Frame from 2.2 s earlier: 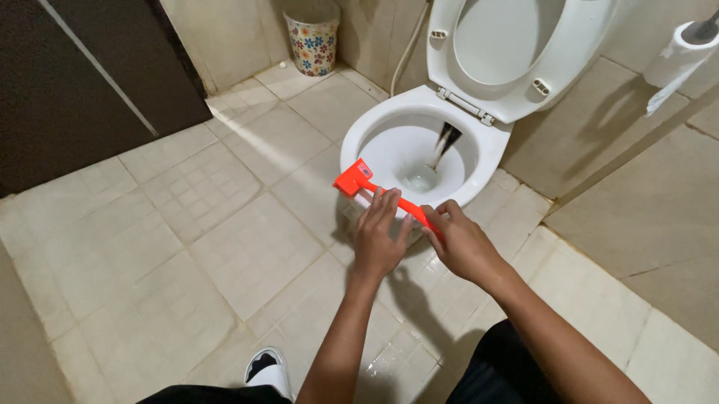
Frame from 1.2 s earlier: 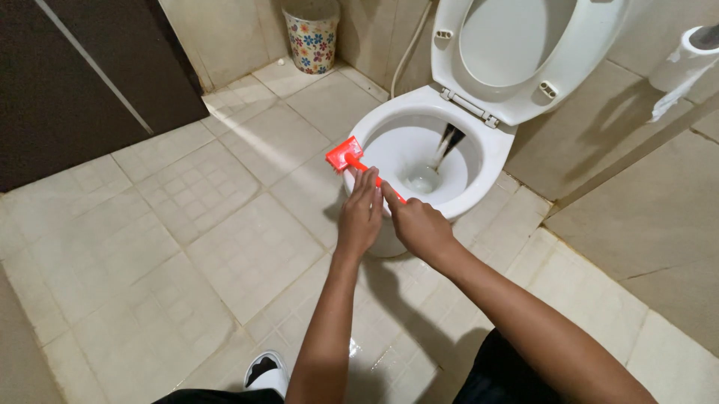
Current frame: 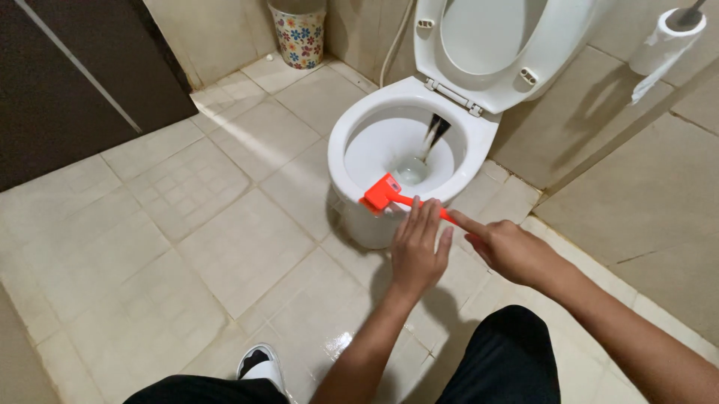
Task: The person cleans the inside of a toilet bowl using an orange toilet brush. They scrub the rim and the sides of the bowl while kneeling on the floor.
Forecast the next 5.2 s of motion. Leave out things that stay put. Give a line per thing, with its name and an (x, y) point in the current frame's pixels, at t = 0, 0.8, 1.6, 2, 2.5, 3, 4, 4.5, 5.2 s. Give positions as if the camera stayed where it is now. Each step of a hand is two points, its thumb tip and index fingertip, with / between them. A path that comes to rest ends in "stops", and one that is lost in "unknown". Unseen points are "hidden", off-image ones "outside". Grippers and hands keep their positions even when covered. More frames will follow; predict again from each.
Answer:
orange toilet brush: (400, 199) (353, 177) (362, 172) (414, 199) (390, 199) (429, 204) (419, 198) (381, 186) (387, 197)
left hand: (449, 229)/(437, 201) (387, 201)/(377, 179) (395, 198)/(390, 175) (466, 234)/(452, 201) (436, 227)/(424, 199) (482, 241)/(470, 207) (468, 233)/(458, 201) (422, 214)/(413, 190) (433, 224)/(423, 201)
right hand: (470, 242)/(449, 210) (410, 218)/(387, 191) (415, 214)/(394, 182) (489, 244)/(464, 208) (461, 240)/(435, 205) (507, 250)/(479, 214) (492, 243)/(467, 206) (444, 234)/(419, 199) (450, 242)/(433, 208)

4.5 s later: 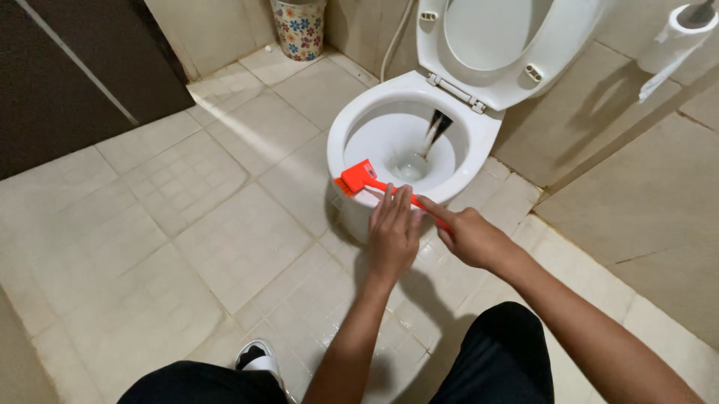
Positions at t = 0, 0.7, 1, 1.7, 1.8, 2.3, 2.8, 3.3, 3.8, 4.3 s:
orange toilet brush: (376, 184) (383, 195) (365, 168) (367, 174) (365, 169) (369, 183) (364, 174) (371, 176) (375, 187) (373, 185)
left hand: (418, 212)/(409, 188) (429, 223)/(419, 199) (396, 191)/(394, 177) (405, 198)/(399, 186) (401, 192)/(394, 181) (412, 217)/(400, 197) (403, 203)/(391, 189) (412, 207)/(400, 191) (424, 221)/(410, 201) (425, 220)/(410, 200)
right hand: (441, 233)/(415, 198) (446, 241)/(430, 206) (410, 219)/(404, 185) (410, 221)/(409, 193) (406, 218)/(405, 190) (410, 237)/(408, 205) (402, 225)/(404, 198) (410, 226)/(407, 197) (423, 236)/(420, 207) (423, 235)/(418, 207)

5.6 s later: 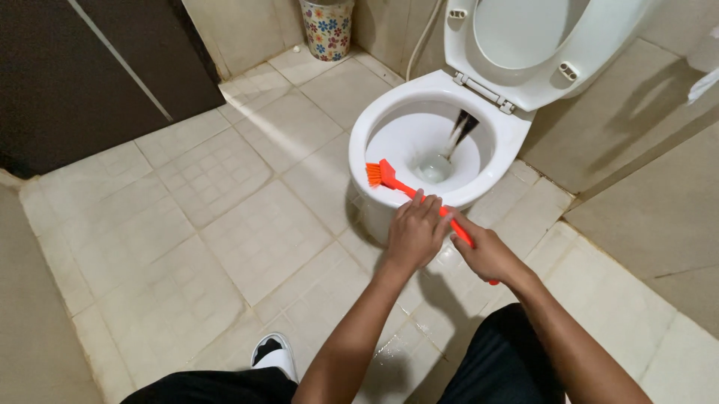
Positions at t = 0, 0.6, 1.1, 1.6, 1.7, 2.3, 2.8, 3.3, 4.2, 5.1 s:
orange toilet brush: (402, 187) (381, 160) (387, 178) (375, 163) (378, 175) (381, 166) (387, 185) (411, 201) (457, 210) (405, 191)
left hand: (449, 217)/(438, 200) (415, 183)/(410, 168) (418, 203)/(416, 187) (401, 183)/(402, 170) (405, 197)/(406, 183) (412, 189)/(407, 172) (423, 213)/(415, 188) (456, 234)/(443, 205) (501, 244)/(495, 216) (445, 219)/(438, 195)
right hand: (456, 237)/(452, 210) (434, 208)/(418, 176) (445, 228)/(424, 193) (426, 209)/(408, 173) (434, 225)/(416, 190) (433, 208)/(415, 176) (452, 226)/(426, 199) (485, 245)/(451, 213) (537, 259)/(507, 222) (475, 237)/(445, 204)

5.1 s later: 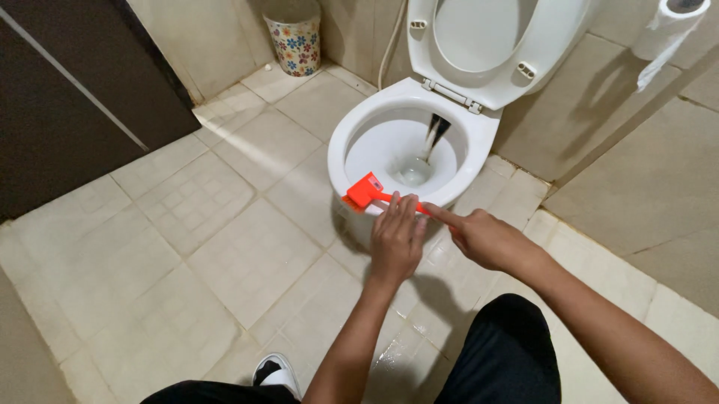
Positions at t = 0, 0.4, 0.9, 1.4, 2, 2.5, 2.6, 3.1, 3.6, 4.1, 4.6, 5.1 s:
orange toilet brush: (382, 196) (449, 203) (485, 182) (490, 149) (484, 191) (478, 193) (470, 199) (473, 198) (472, 201) (463, 202) (464, 199) (472, 195)
left hand: (423, 220)/(414, 197) (494, 239)/(486, 211) (526, 221)/(523, 194) (525, 181)/(523, 166) (511, 233)/(513, 210) (496, 229)/(502, 212) (485, 239)/(494, 220) (485, 240)/(494, 220) (484, 241)/(494, 222) (472, 243)/(482, 223) (476, 240)/(486, 221) (481, 236)/(492, 215)
right hand: (455, 235)/(423, 206) (527, 259)/(498, 220) (553, 245)/(536, 210) (542, 207)/(529, 173) (527, 269)/(520, 225) (512, 267)/(507, 223) (501, 276)/(498, 232) (493, 270)/(498, 229) (488, 279)/(501, 247) (477, 279)/(491, 246) (482, 272)/(493, 238) (489, 265)/(501, 231)

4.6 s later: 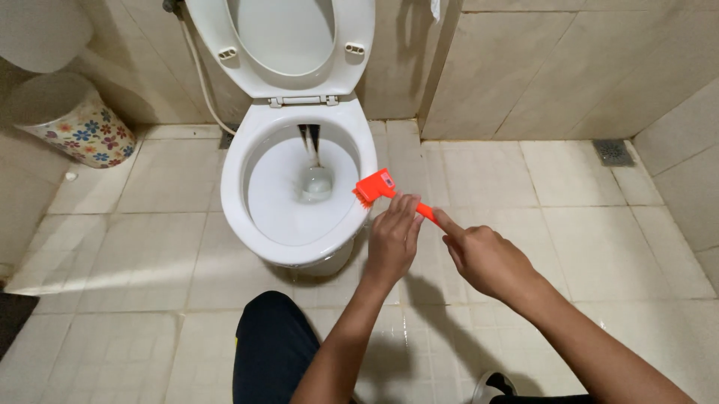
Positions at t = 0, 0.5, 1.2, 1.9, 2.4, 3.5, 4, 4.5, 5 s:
orange toilet brush: (389, 192) (392, 184) (388, 196) (387, 194) (388, 177) (378, 162) (379, 168) (379, 191) (382, 196)
left hand: (420, 218)/(416, 197) (422, 212)/(418, 189) (423, 224)/(415, 198) (415, 221)/(411, 198) (416, 202)/(415, 183) (396, 183)/(398, 168) (399, 191)/(400, 174) (405, 213)/(403, 193) (410, 220)/(408, 199)
right hand: (446, 244)/(434, 210) (446, 234)/(435, 200) (450, 244)/(432, 207) (440, 247)/(429, 214) (442, 226)/(430, 193) (431, 220)/(411, 183) (436, 228)/(416, 191) (437, 241)/(419, 208) (442, 244)/(421, 210)

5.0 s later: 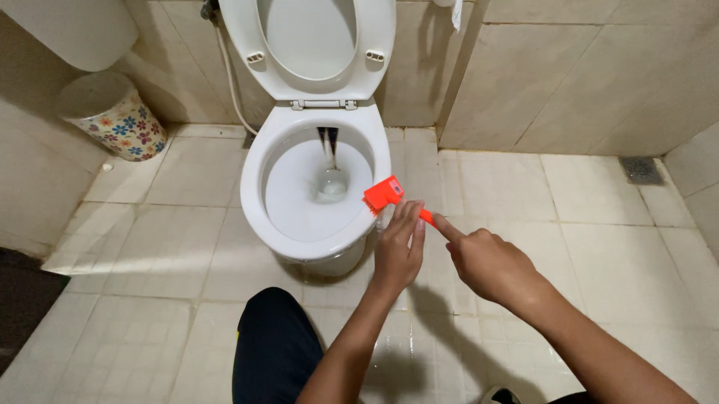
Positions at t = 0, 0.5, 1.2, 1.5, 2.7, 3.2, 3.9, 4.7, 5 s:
orange toilet brush: (395, 199) (399, 191) (402, 187) (397, 165) (390, 203) (378, 221) (383, 217) (391, 207) (395, 198)
left hand: (421, 223)/(420, 203) (422, 214)/(423, 196) (425, 210)/(427, 193) (414, 188)/(417, 174) (417, 227)/(417, 206) (410, 249)/(407, 225) (413, 241)/(411, 219) (415, 231)/(416, 210) (416, 221)/(417, 200)
right hand: (451, 249)/(433, 215) (450, 241)/(438, 208) (451, 239)/(439, 204) (449, 229)/(431, 190) (451, 253)/(431, 218) (447, 271)/(421, 233) (451, 263)/(427, 227) (455, 259)/(432, 222) (448, 246)/(432, 211)

